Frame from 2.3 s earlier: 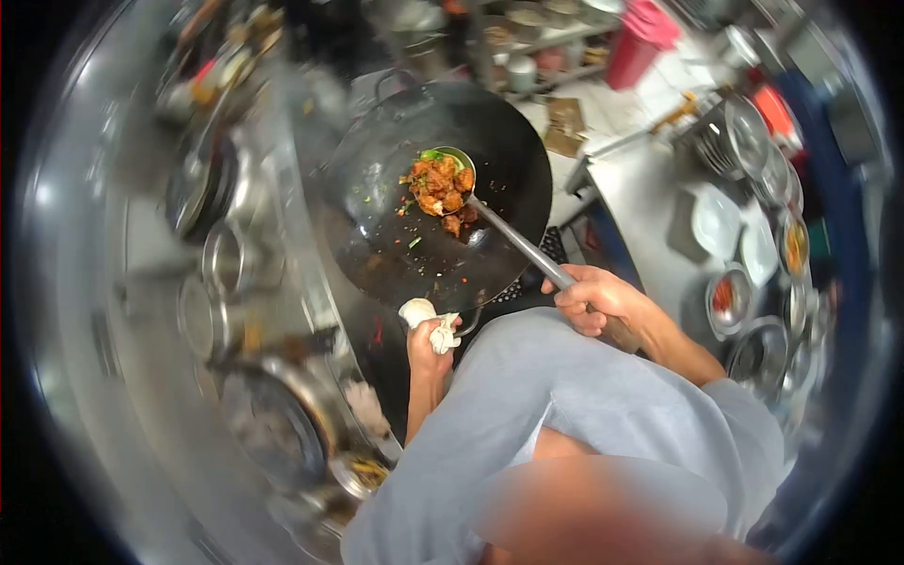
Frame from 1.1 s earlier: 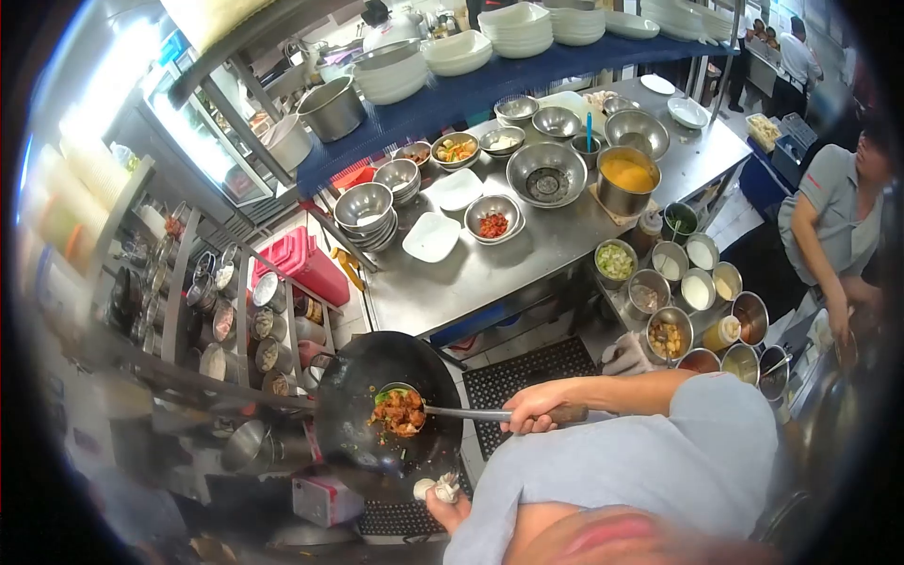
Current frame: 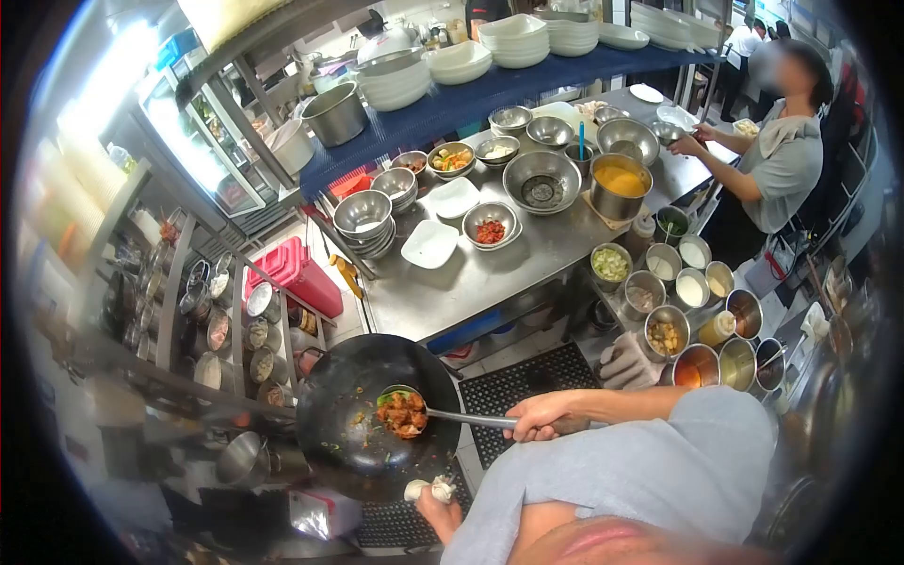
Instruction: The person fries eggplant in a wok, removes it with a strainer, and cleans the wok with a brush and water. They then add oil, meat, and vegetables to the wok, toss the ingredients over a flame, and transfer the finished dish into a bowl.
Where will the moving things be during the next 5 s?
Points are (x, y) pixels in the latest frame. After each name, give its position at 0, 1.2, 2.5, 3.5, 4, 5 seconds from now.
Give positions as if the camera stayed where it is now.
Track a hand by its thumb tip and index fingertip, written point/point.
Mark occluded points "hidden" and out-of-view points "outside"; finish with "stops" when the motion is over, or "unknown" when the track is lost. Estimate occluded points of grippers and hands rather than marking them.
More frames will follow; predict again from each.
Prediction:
large black wok: (377, 415) (380, 432) (402, 404) (397, 440) (399, 439) (395, 453)
long-handled steel ladle: (463, 418) (425, 406) (469, 332) (475, 227) (447, 246) (415, 477)
white folded cloth: (429, 490) (461, 486) (460, 480) (459, 505) (456, 501) (444, 496)
stir-fried meat and vegetables: (403, 412) (374, 425) (397, 343) (430, 244) stops
left hand: (430, 486)/(432, 483) (461, 481)/(456, 477) (458, 477)/(457, 471) (455, 503)/(457, 497) (450, 499)/(451, 497) (443, 491)/(438, 489)
right hand: (521, 440)/(513, 436) (486, 389)/(499, 379) (539, 343)/(525, 344) (519, 238)/(514, 234) (524, 273)/(504, 254) (455, 454)/(451, 465)

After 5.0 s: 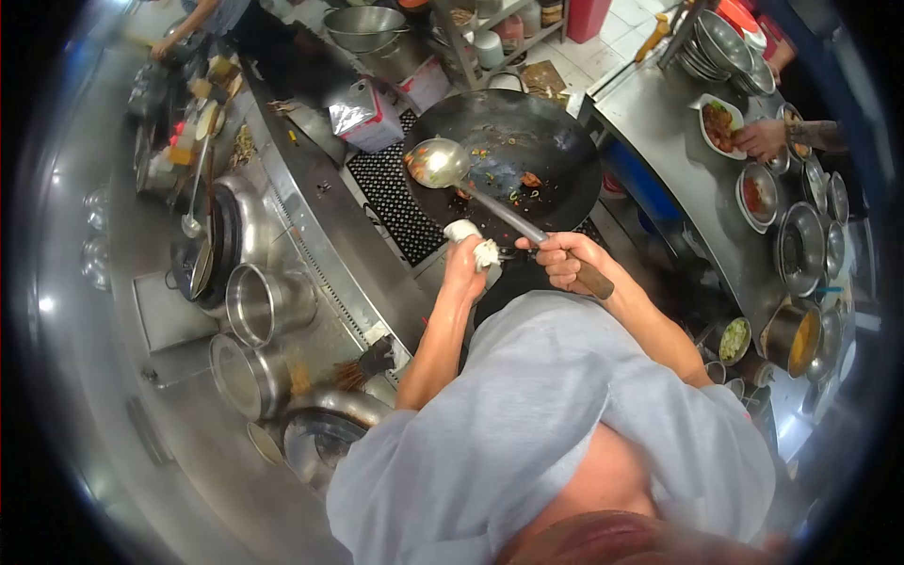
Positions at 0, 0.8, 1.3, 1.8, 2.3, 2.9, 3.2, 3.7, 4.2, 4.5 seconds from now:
large black wok: (503, 167) (484, 145) (479, 165) (485, 187) (466, 210) (477, 202) (471, 182) (335, 177) (321, 460) (351, 470)
long-handled steel ladle: (494, 208) (519, 179) (562, 167) (588, 216) (760, 195) (755, 191) (611, 158) (509, 66) (365, 213) (226, 355)
white folded cloth: (473, 242) (467, 224) (470, 264) (451, 252) (458, 261) (464, 251) (461, 215) (402, 312) (396, 478) (408, 480)
left hand: (480, 238)/(478, 231) (475, 230)/(468, 218) (476, 259)/(462, 243) (458, 246)/(462, 247) (464, 265)/(467, 262) (465, 259)/(476, 252) (455, 201)/(465, 203) (397, 307)/(407, 292) (388, 485)/(388, 482) (402, 485)/(400, 482)
right hand: (546, 245)/(528, 243) (553, 229)/(548, 223) (582, 222)/(576, 215) (614, 279)/(593, 270) (735, 265)/(749, 247) (731, 258)/(745, 239) (642, 259)/(638, 224) (599, 203)/(581, 193) (496, 242)/(483, 236) (286, 328)/(278, 320)

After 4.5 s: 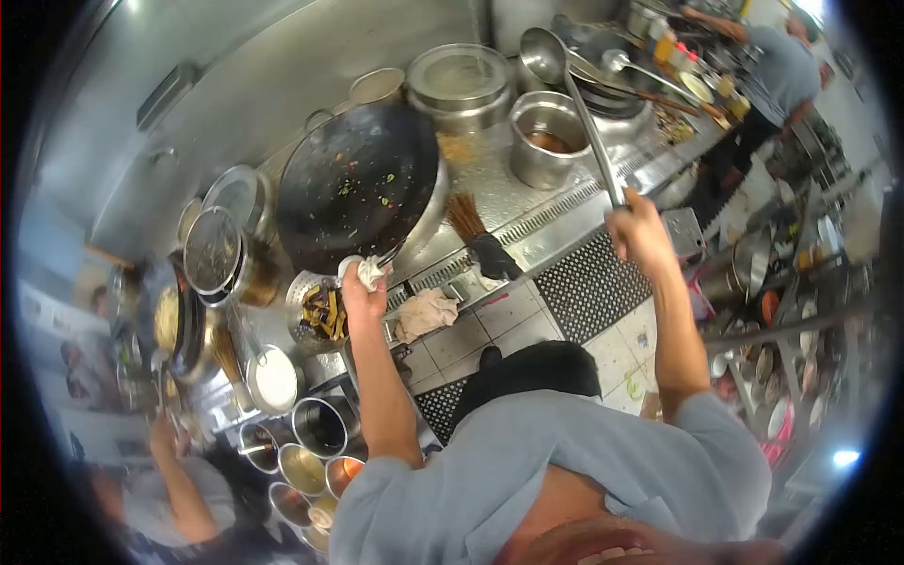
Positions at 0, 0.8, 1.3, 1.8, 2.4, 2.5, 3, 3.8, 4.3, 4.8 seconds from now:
large black wok: (359, 186) (346, 178) (346, 178) (346, 178) (346, 178) (346, 178) (343, 174) (340, 196) (349, 128) (342, 194)
long-handled steel ladle: (586, 124) (455, 86) (422, 177) (487, 174) stops
white folded cloth: (364, 271) (445, 413) (391, 419) (398, 430) (370, 322) (350, 275) (346, 251) (297, 258) (331, 189) (309, 269)
bamboo wok brush with black handle: (482, 240) (482, 240) (482, 240) (478, 237) (311, 203) (311, 209) (368, 177) (453, 148) (358, 173) (391, 67)
left hand: (359, 262)/(363, 260) (435, 416)/(445, 395) (381, 429)/(384, 388) (385, 436)/(394, 408) (352, 323)/(367, 311) (328, 274)/(349, 263) (346, 238)/(337, 248) (300, 252)/(279, 259) (364, 205)/(313, 177) (322, 263)/(302, 271)
right hand: (615, 218)/(610, 200) (496, 78)/(474, 89) (482, 205)/(462, 209) (492, 253)/(494, 222) (319, 206)/(315, 196) (320, 214)/(317, 206) (374, 171)/(370, 162) (459, 161)/(462, 150) (385, 197)/(378, 173) (394, 82)/(400, 68)

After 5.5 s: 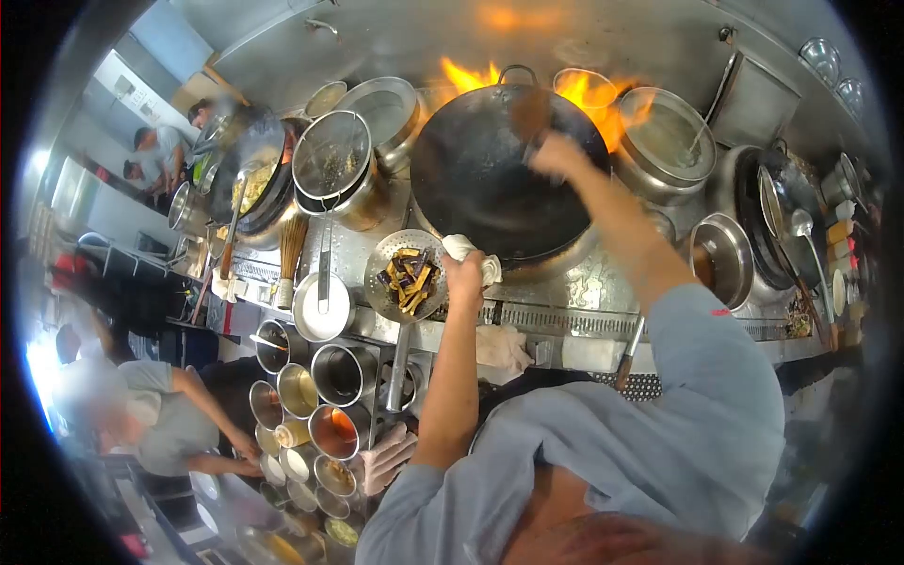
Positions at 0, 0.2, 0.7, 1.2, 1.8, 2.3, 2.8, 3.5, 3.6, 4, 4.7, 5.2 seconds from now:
long-handled steel ladle: (640, 322) (640, 322) (640, 322) (647, 302) (743, 324) (756, 333) (702, 276) (583, 216) (571, 210) (490, 179) (418, 327) (565, 215)
white folded cloth: (472, 257) (474, 258) (477, 261) (470, 421) (477, 455) (482, 476) (462, 507) outside outside outside (442, 527) (458, 562)
bamboo wok brush with black handle: (534, 124) (495, 212) (628, 207) (600, 313) stops
steel bowl of fried meat pieces: hidden hidden hidden hidden hidden hidden hidden outside outside outside (419, 490) (414, 545)
left hand: (479, 254)/(464, 247) (480, 256)/(463, 250) (480, 255)/(458, 252) (469, 419)/(475, 404) (476, 450)/(473, 440) (496, 469)/(496, 466) (451, 492)/(462, 493) outside outside outside (424, 516)/(424, 517) (436, 564)/(435, 560)
right hand: (537, 158)/(545, 148) (525, 231)/(514, 205) (592, 201)/(603, 182) (611, 346)/(632, 330) (713, 404)/(713, 390) (766, 369)/(765, 381) (744, 335)/(733, 324) (533, 249)/(538, 255) (541, 245)/(546, 251) (512, 251)/(500, 255) (501, 430)/(491, 427) (578, 307)/(573, 285)

